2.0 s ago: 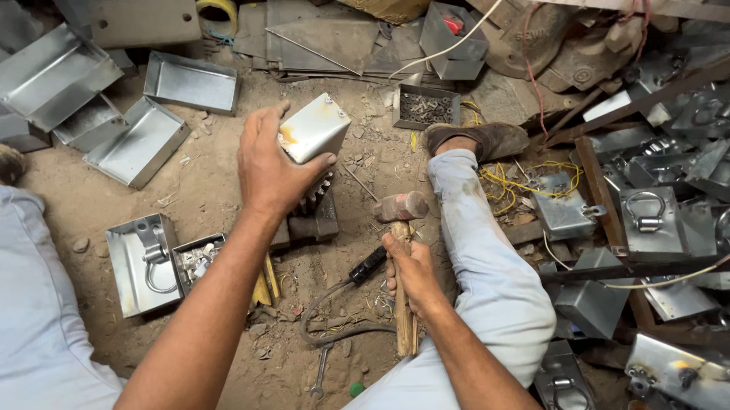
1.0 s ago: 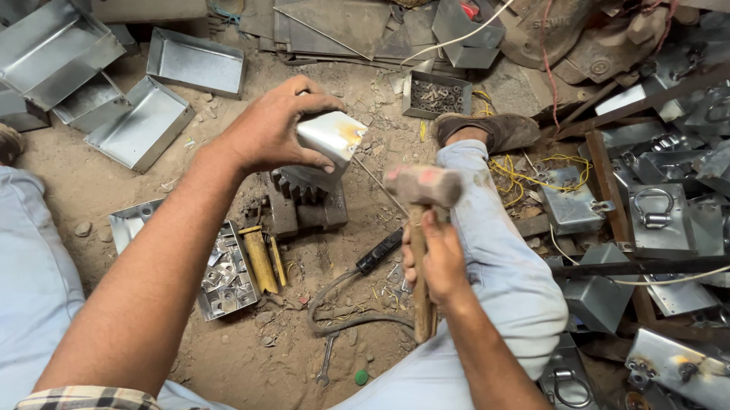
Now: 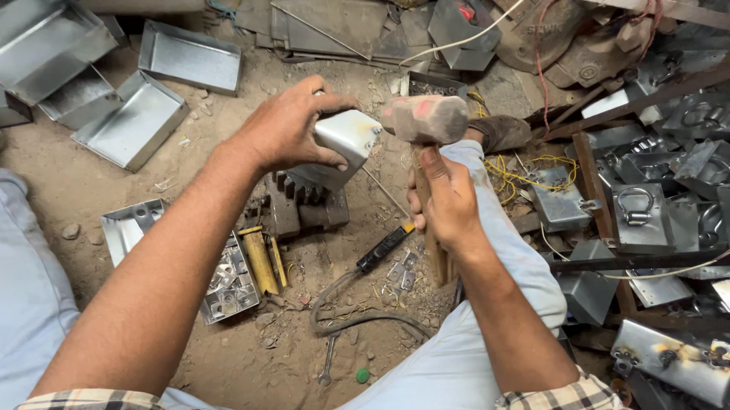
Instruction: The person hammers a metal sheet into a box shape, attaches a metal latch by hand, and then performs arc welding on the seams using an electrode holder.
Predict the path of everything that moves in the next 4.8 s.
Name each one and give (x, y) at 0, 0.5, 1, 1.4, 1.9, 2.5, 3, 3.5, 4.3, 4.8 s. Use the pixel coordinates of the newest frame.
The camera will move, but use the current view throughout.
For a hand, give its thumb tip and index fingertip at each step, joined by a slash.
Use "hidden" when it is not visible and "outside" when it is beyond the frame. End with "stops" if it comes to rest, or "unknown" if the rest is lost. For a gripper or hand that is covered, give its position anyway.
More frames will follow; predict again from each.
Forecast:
shiny sheet metal box with welded corners: (342, 147) (341, 149) (339, 129) (325, 130) (331, 130) (334, 132) (334, 137) (335, 140) (326, 153) (314, 157)
hammer with wooden handle: (430, 167) (430, 170) (422, 222) (417, 220) (353, 202) (344, 176) (334, 169) (367, 174) (435, 258) (430, 263)
left hand: (340, 175)/(354, 109) (336, 171)/(353, 108) (332, 154)/(323, 115) (324, 176)/(273, 142) (328, 185)/(288, 152) (330, 188)/(289, 151) (335, 188)/(297, 156) (335, 189)/(299, 164) (311, 201)/(319, 200) (337, 212)/(336, 195)
right hand: (436, 150)/(412, 183) (430, 153)/(414, 183) (423, 201)/(409, 230) (417, 202)/(404, 228) (349, 189)/(345, 212) (334, 163)/(335, 193) (322, 160)/(327, 191) (367, 156)/(359, 188) (422, 243)/(422, 265) (415, 249)/(419, 270)

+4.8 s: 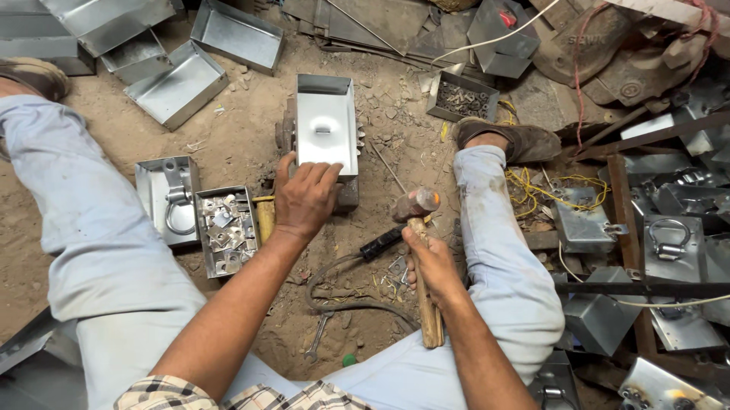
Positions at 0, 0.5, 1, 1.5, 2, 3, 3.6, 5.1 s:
shiny sheet metal box with welded corners: (326, 128) (328, 127) (328, 127) (328, 127) (328, 127) (328, 127) (328, 127) (341, 130)
hammer with wooden handle: (420, 245) (403, 252) (347, 259) (357, 258) (357, 262) (360, 267) stops
chrome D-ring latch: (180, 205) (180, 205) (180, 206) (179, 206) (180, 208) (316, 243) (322, 244) (277, 222)
left hand: (340, 183)/(341, 166) (217, 200)/(207, 181) (205, 201)/(186, 188) (233, 224)/(185, 188) (231, 211)/(173, 182) (304, 217)/(315, 213) (311, 208)/(322, 204) (258, 190)/(257, 195)
right hand: (408, 230)/(409, 252) (381, 247)/(393, 260) (347, 280)/(353, 263) (361, 269)/(366, 257) (357, 276)/(366, 258) (311, 267)/(326, 234) (334, 266)/(332, 273) (326, 181)/(331, 183)

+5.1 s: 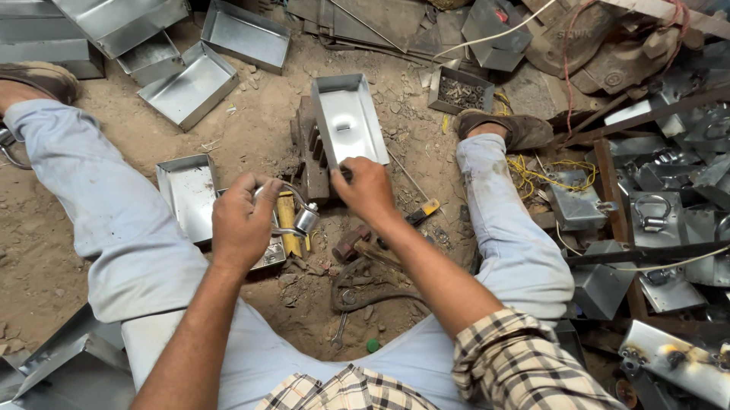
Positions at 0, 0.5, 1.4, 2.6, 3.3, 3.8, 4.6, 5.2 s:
hammer with wooden handle: (374, 253) (374, 253) (369, 249) (383, 126) (385, 131) (384, 126) (403, 112) (440, 157)
chrome D-ring latch: (297, 214) (326, 115) (336, 95) (342, 101) (341, 104) (342, 105) (327, 111) (350, 101)
left hand: (278, 183)/(276, 188) (313, 57)/(313, 76) (332, 55)/(327, 64) (346, 63)/(341, 59) (345, 66)/(337, 71) (344, 70)/(334, 81) (343, 76)/(325, 87) (352, 65)/(339, 88)
right hand: (336, 173)/(341, 175) (368, 177)/(384, 160) (381, 256)/(384, 253) (373, 149)/(383, 153) (377, 154)/(385, 159) (378, 146)/(385, 156) (401, 135)/(405, 158) (431, 171)/(431, 188)

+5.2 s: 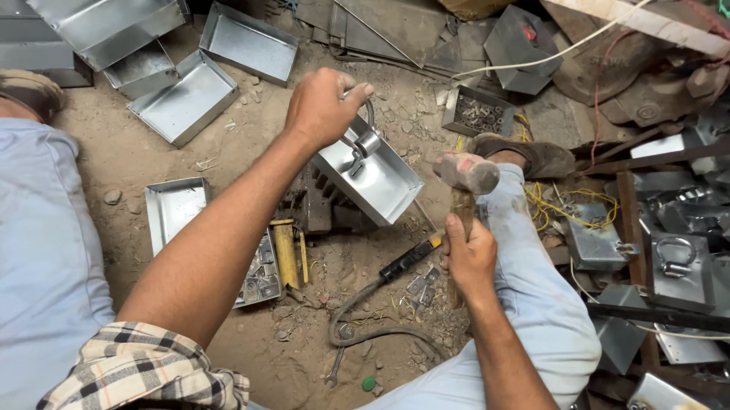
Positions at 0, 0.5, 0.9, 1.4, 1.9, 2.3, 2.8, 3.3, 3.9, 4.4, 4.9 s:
hammer with wooden handle: (463, 210) (461, 211) (458, 211) (686, 216) (419, 176) (501, 157) (433, 184) (426, 175) (399, 180) (398, 170) (405, 165)
chrome D-ring latch: (363, 131) (363, 138) (365, 140) (367, 141) (364, 141) (367, 141) (367, 142) (363, 140) (358, 149) (353, 146) (353, 145)
left hand: (368, 90)/(351, 116) (364, 93)/(356, 111) (366, 99)/(358, 119) (365, 105)/(360, 109) (368, 102)/(356, 108) (364, 104)/(358, 104) (372, 111)/(353, 111) (368, 109)/(358, 113) (367, 114)/(350, 120) (367, 117)/(346, 119) (357, 112)/(342, 116)
right hand: (450, 217)/(447, 234) (450, 218)/(446, 236) (447, 217)/(444, 238) (554, 203)/(531, 204) (408, 185)/(414, 204) (504, 182)/(487, 197) (419, 202)/(419, 211) (396, 190)/(402, 195) (387, 188)/(397, 194) (392, 185)/(408, 193) (398, 183)/(396, 189)

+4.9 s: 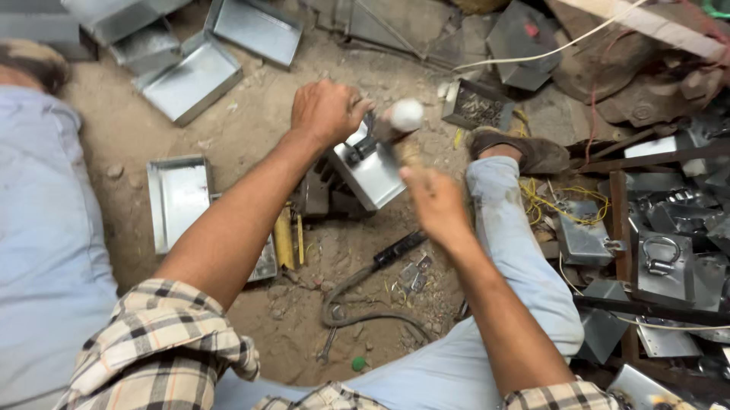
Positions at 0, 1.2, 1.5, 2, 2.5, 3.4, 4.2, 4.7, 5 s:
hammer with wooden handle: (412, 159) (475, 215) (472, 215) (467, 215) (463, 214) (461, 216) (429, 93) (394, 145) (394, 159)
chrome D-ring latch: (360, 138) (363, 163) (359, 162) (361, 162) (362, 133) (369, 164) (364, 161) (359, 162) (365, 161)
left hand: (367, 105)/(352, 108) (361, 201)/(363, 204) (369, 210)/(345, 199) (376, 215)/(349, 197) (358, 106)/(357, 79) (395, 216)/(363, 192) (382, 208)/(354, 206) (387, 213)/(357, 204) (379, 207)/(358, 202)
right hand: (403, 177)/(401, 183) (456, 213)/(441, 236) (452, 213)/(441, 232) (449, 213)/(436, 228) (443, 212)/(432, 230) (443, 214)/(433, 233) (435, 113)/(428, 144) (406, 152)/(413, 178) (401, 158)/(411, 187)

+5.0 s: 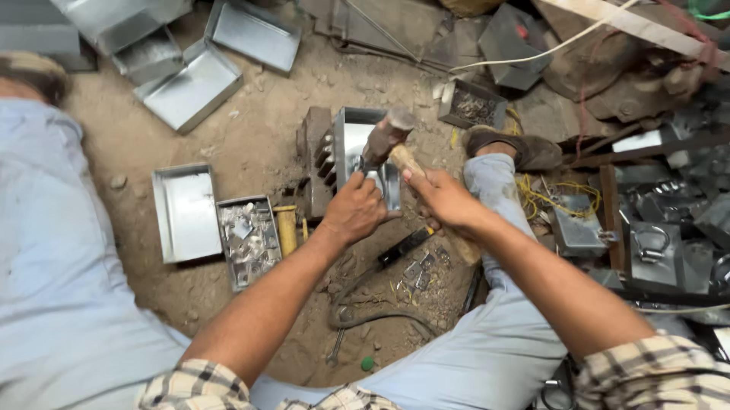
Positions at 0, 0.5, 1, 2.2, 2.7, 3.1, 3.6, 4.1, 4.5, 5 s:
shiny sheet metal box with welded corners: (367, 158) (368, 167) (297, 178) (292, 213) (345, 237) (375, 251) (380, 271) (387, 240) (386, 242) (371, 235)
hammer with wooden handle: (412, 171) (473, 248) (420, 296) (343, 400) stops
chrome D-ring latch: (371, 171) (372, 180) hidden hidden hidden (367, 258) (373, 262) (402, 271) (395, 264) (362, 247)
left hand: (387, 215)/(365, 211) (388, 218)/(366, 216) (227, 152)/(265, 179) (205, 211)/(248, 207) (343, 253)/(339, 274) (373, 271)/(358, 271) (346, 230)/(342, 174) (429, 333)/(420, 291) (421, 339)/(398, 302) (396, 293)/(358, 295)
right hand: (409, 168)/(419, 194) (454, 232)/(441, 249) (393, 269)/(397, 277) (378, 263)/(384, 259) (422, 269)/(352, 245) (432, 273)/(374, 257) (444, 293)/(365, 272) (444, 266)/(370, 247) (437, 270)/(385, 249) (424, 271)/(369, 277)

